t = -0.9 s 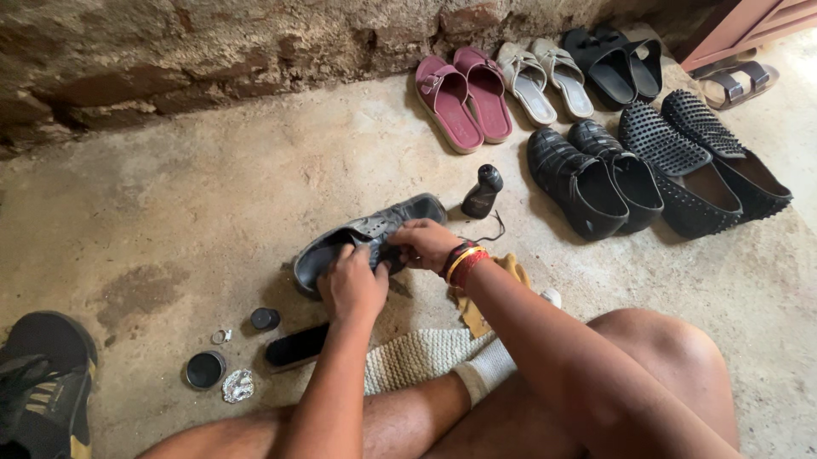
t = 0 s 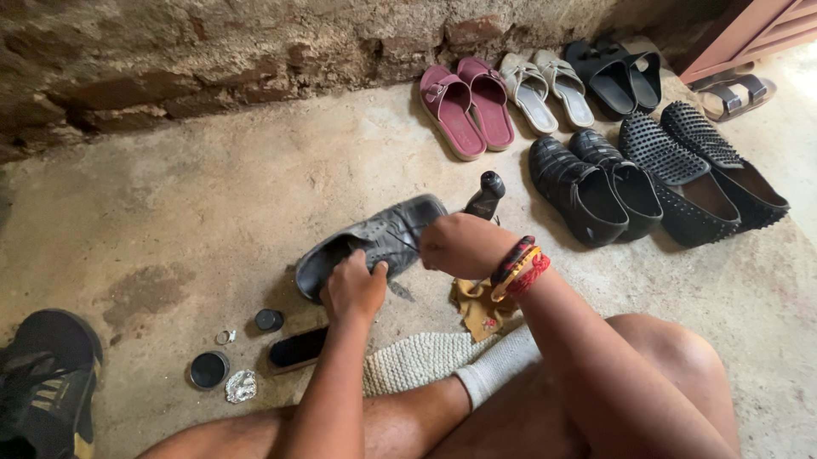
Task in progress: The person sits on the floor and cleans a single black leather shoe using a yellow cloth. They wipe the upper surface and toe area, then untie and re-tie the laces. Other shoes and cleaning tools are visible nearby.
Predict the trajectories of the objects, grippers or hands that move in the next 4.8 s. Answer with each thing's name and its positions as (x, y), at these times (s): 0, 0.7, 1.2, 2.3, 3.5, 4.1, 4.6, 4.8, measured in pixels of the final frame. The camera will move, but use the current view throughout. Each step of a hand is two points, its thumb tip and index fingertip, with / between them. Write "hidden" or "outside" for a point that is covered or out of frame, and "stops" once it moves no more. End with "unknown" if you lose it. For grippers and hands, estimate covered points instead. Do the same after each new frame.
black leather lace-up shoe: (373, 245) (372, 242) (376, 242) (374, 239) (353, 229) (375, 223) (379, 230) (368, 234)
black shoelace: (407, 240) (411, 255) (387, 281) (379, 311) (351, 238) (388, 205) (460, 235) (456, 240)
left hand: (383, 264)/(365, 265) (376, 251)/(357, 226) (370, 246)/(370, 234) (341, 222)/(350, 227) (329, 225)/(332, 225) (370, 235)/(369, 237) (366, 232)/(365, 238) (339, 227)/(343, 234)
right hand: (428, 256)/(434, 263) (417, 302)/(424, 304) (415, 366)/(422, 366) outside/(379, 454) (404, 404)/(412, 403) (389, 235)/(397, 227) (384, 241)/(392, 238) (384, 271)/(386, 268)

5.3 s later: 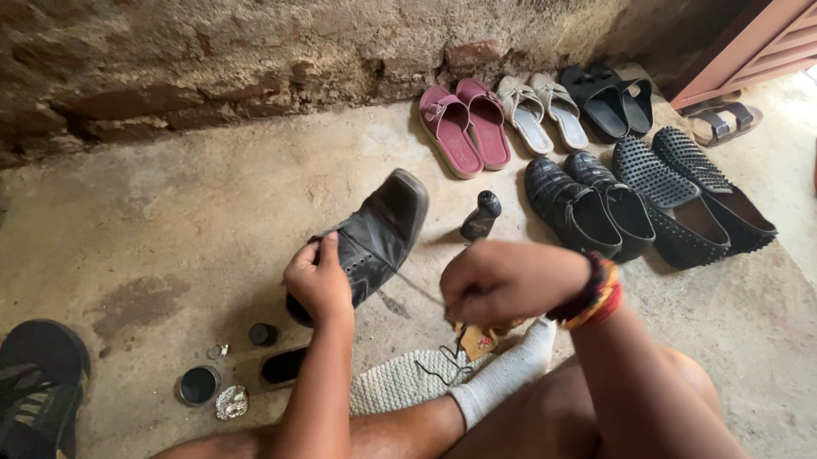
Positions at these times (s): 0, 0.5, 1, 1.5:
black leather lace-up shoe: (364, 245) (350, 247) (346, 253) (348, 242)
black shoelace: (440, 326) (442, 269) (443, 207) (418, 223)
left hand: (331, 233)/(328, 243) (320, 233)/(319, 242) (330, 237)/(325, 246) (349, 244)/(344, 234)
right hand: (464, 320)/(473, 319) (411, 410)/(421, 396) (474, 191)/(474, 191) (460, 192)/(458, 179)

